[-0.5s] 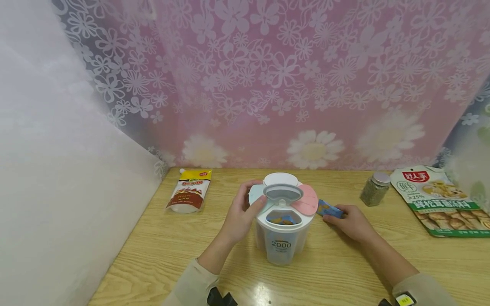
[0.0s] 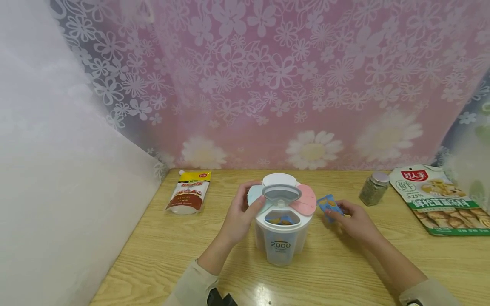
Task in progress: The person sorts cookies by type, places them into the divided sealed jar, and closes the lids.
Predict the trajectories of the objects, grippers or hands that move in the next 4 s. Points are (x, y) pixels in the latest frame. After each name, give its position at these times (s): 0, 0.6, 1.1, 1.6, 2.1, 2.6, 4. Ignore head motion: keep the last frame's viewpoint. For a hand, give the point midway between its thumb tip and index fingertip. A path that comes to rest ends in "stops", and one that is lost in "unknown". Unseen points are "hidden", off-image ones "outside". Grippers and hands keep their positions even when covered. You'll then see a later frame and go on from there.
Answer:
small blue cookie packet: (329, 207) (328, 213) (337, 211) (312, 200) (281, 216) (278, 221) hidden
pale gray flip lid of the divided jar: (281, 192) (281, 192) (281, 192) (281, 192) (281, 192) (281, 192) (282, 216)
right hand: (331, 208) (334, 211) (343, 206) (325, 199) (295, 216) (289, 220) (300, 202)

